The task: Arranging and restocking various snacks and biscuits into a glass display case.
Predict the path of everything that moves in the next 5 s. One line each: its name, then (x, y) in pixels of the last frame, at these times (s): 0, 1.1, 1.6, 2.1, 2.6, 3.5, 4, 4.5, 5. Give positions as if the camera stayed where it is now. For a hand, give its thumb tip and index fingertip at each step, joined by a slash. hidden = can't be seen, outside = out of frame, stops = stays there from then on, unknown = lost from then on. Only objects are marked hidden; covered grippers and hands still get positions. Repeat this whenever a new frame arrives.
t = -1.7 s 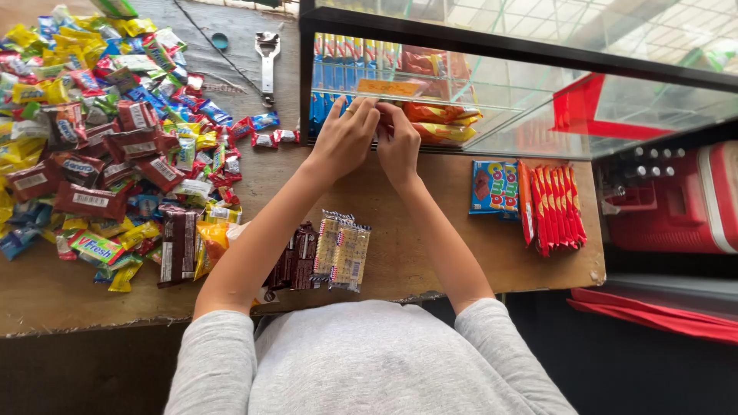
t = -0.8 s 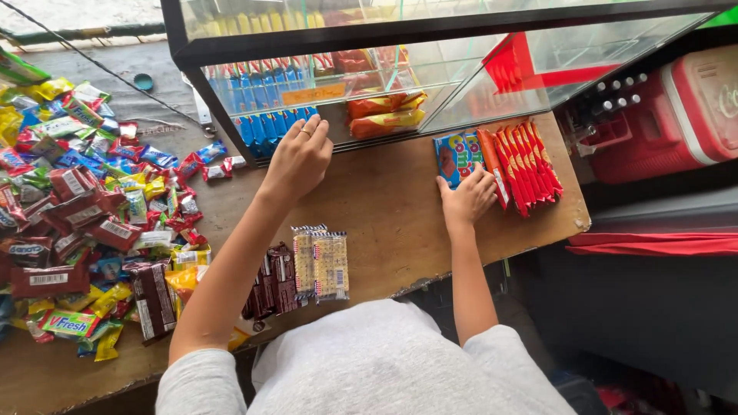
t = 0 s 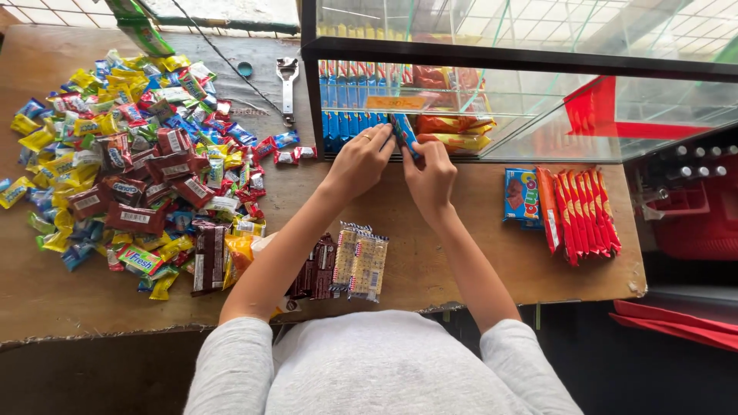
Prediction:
blue Combo snack pack: (521, 194) (521, 194) (517, 190) (474, 182) (406, 133) hidden hidden hidden hidden
blue Combo snack pack: hidden hidden hidden (529, 193) (529, 193) (529, 193) (538, 195) (505, 199) (468, 167)
left hand: (379, 152)/(389, 134) (396, 155)/(395, 148) (400, 142)/(405, 126) (390, 136)/(404, 126) (392, 134)/(400, 115) (409, 145)/(410, 130) (406, 143)/(409, 131) (408, 143)/(411, 130) (401, 158)/(415, 128)
right hand: (406, 147)/(416, 147) (445, 185)/(441, 181) (504, 201)/(536, 204) (499, 194)/(503, 183) (403, 130)/(407, 122) (479, 190)/(476, 181) (519, 207)/(542, 201) (522, 205)/(531, 189) (474, 176)/(454, 179)

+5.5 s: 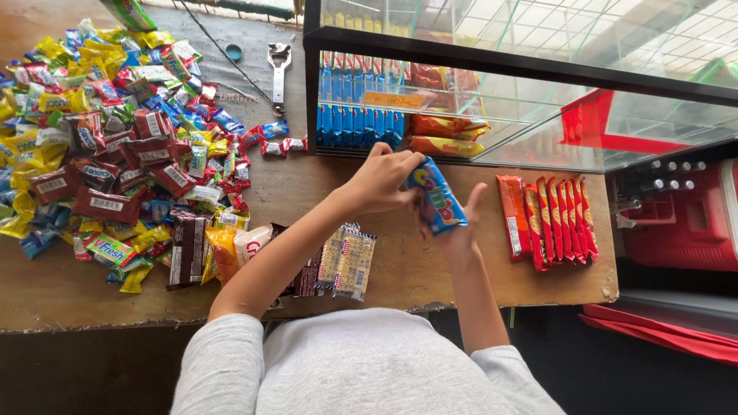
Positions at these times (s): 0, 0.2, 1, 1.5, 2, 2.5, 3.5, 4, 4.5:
blue Combo snack pack: (436, 196) (425, 188) (406, 135) (402, 134) (402, 131) (401, 128) (408, 132) hidden hidden
sliding glass door with red tape: (617, 129) (617, 129) (617, 129) (617, 129) (617, 129) (617, 129) (617, 129) (609, 118) (606, 116)
left hand: (416, 195)/(419, 168) (412, 179)/(408, 159) (393, 139)/(400, 125) (391, 140)/(399, 124) (385, 125)/(392, 109) (386, 148)/(384, 110) (373, 176)/(383, 153) (519, 143)/(498, 130) (500, 133)/(497, 134)
right hand: (484, 187)/(418, 196) (442, 198)/(433, 184) (395, 154)/(420, 125) (411, 135)/(409, 133) (408, 139)/(407, 127) (404, 147)/(411, 122) (528, 193)/(534, 171) (613, 167)/(634, 149) (597, 174)/(631, 155)

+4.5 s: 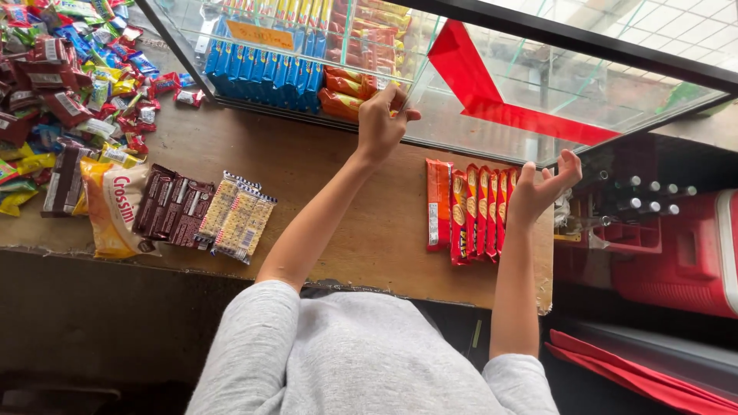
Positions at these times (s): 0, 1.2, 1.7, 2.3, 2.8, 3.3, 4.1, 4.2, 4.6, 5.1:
sliding glass door with red tape: (519, 95) (496, 97) (422, 81) (370, 74) (349, 69) (333, 67) (292, 61) (297, 70) stops
left hand: (415, 106)/(408, 105) (370, 106)/(373, 107) (283, 86)/(276, 86) (452, 142)/(457, 117) (427, 117)/(425, 96) (405, 134)/(382, 109) (405, 186)/(388, 158) (401, 188)/(388, 161) (303, 193)/(296, 179) (187, 225)/(175, 217)
right hand: (530, 167)/(565, 149) (543, 167)/(562, 149) (510, 137)/(514, 139) (456, 138)/(468, 129) (453, 139)/(455, 124) (443, 156)/(461, 122) (408, 164)/(421, 121) (407, 162)/(425, 125) (390, 160)/(417, 119) (267, 251)/(247, 194)

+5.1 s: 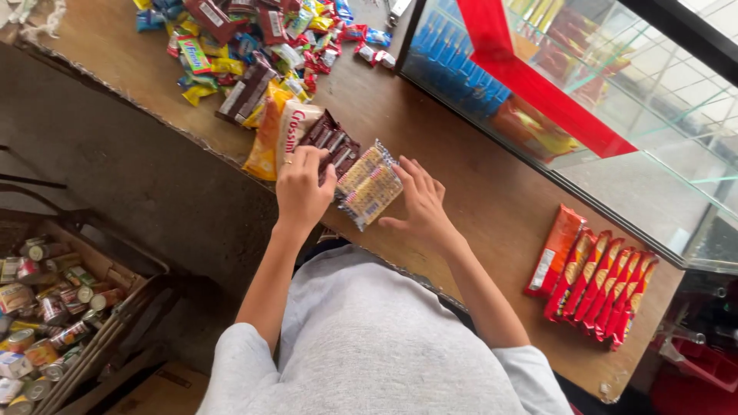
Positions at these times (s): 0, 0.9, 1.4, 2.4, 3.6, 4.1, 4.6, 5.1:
bunch of brown and beige cracker packs: (349, 169) (350, 161) (394, 201) (484, 174) (476, 165) stops
red-orange Fita Spreadz pack: (634, 302) (634, 302) (634, 302) (634, 302) (617, 299) (592, 288) (562, 270) (560, 279)
red-orange Fita Spreadz pack: (622, 297) (622, 297) (622, 297) (622, 297) (622, 297) (607, 290) (615, 282) (721, 281)
orange Fita Spreadz pack: (556, 250) (556, 250) (556, 250) (556, 250) (555, 253) (561, 235) (542, 217) (558, 230)
row of red Fita packs: (592, 282) (592, 282) (592, 282) (592, 282) (592, 282) (569, 269) (547, 254) (560, 261)
left hand: (329, 166)/(323, 154) (351, 175)/(313, 127) (372, 216)/(399, 168) (481, 202)/(471, 133) (541, 277)/(545, 252) (544, 265)/(550, 224) (515, 246)/(515, 232) (536, 250)/(547, 238)
right hand: (380, 222)/(395, 164) (360, 192)/(361, 137) (385, 225)/(415, 165) (485, 201)/(541, 182) (602, 306)/(630, 307) (588, 292)/(607, 288) (557, 274)/(581, 268) (575, 279)/(584, 267)

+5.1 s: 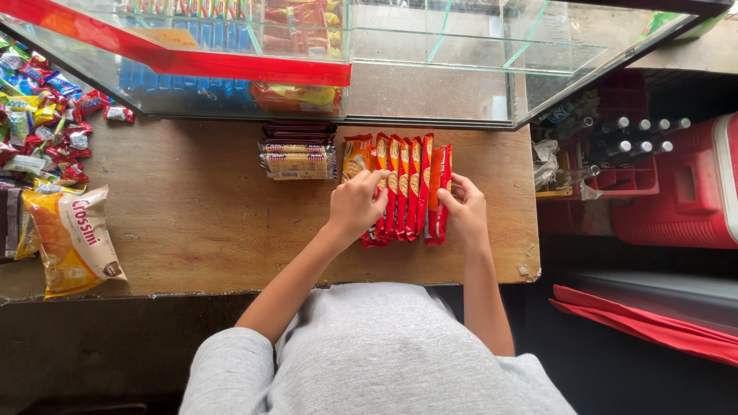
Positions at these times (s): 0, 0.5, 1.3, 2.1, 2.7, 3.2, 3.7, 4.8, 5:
red-orange Fita Spreadz pack: (439, 194) (488, 177) (412, 201) (480, 8) (449, 7) (448, 6) (461, 5) outside (451, 5)
left hand: (384, 190)/(387, 174) (410, 201)/(421, 175) (400, 179)/(413, 184) (350, 157)/(365, 157) (352, 156)/(365, 155) (344, 157)/(357, 154) stops
right hand: (439, 190)/(444, 172) (465, 193)/(473, 198) (424, 173)/(423, 165) outside (451, 6)/outside (469, 8)/(476, 8) (474, 12)/(473, 14) outside (481, 8)/(485, 6)

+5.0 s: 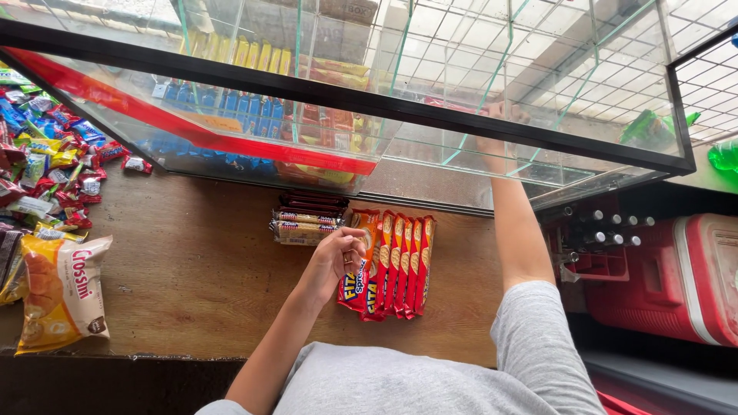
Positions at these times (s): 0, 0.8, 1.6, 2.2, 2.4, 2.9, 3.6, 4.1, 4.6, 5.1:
red-orange Fita Spreadz pack: (424, 265) (424, 265) (424, 265) (424, 265) (424, 265) (424, 265) (478, 272) (517, 270) (499, 221) (513, 136)
left hand: (349, 236)/(360, 235) (347, 238)/(357, 236) (347, 240)/(357, 236) (346, 241)/(356, 238) (349, 242)/(359, 238) (390, 253)/(394, 248) (420, 281)/(420, 267) (422, 288)/(406, 297) (422, 234)/(415, 225) (424, 94)/(423, 85)
right hand: (482, 113)/(485, 112) (454, 130)/(461, 119) (479, 108)/(478, 109) (467, 109)/(472, 109) (479, 99)/(483, 100) (461, 145)/(474, 150) (466, 242)/(468, 226) (461, 274)/(480, 277) (461, 220)/(465, 209) (487, 160)/(489, 161)

